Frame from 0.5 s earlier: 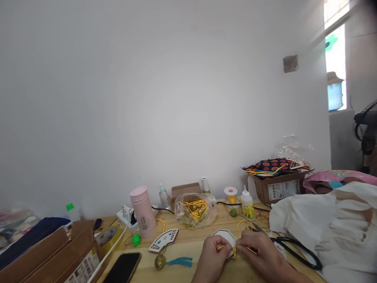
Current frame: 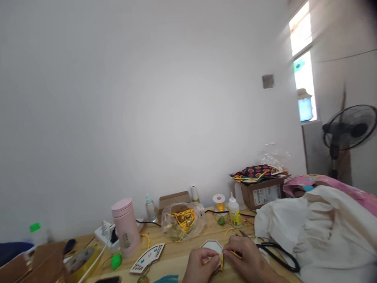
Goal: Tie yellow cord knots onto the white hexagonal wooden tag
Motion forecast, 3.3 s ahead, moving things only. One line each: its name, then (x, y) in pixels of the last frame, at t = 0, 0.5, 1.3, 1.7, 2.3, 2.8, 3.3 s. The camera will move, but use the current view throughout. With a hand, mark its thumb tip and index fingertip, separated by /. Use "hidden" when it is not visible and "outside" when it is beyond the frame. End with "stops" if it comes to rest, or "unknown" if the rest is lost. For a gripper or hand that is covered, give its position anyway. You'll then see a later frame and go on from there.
left hand: (220, 255)/(219, 256) (223, 255)/(220, 259) (224, 253)/(223, 260) (224, 257)/(225, 252) (226, 259)/(225, 261) (224, 260)/(224, 266) (220, 260)/(222, 261)

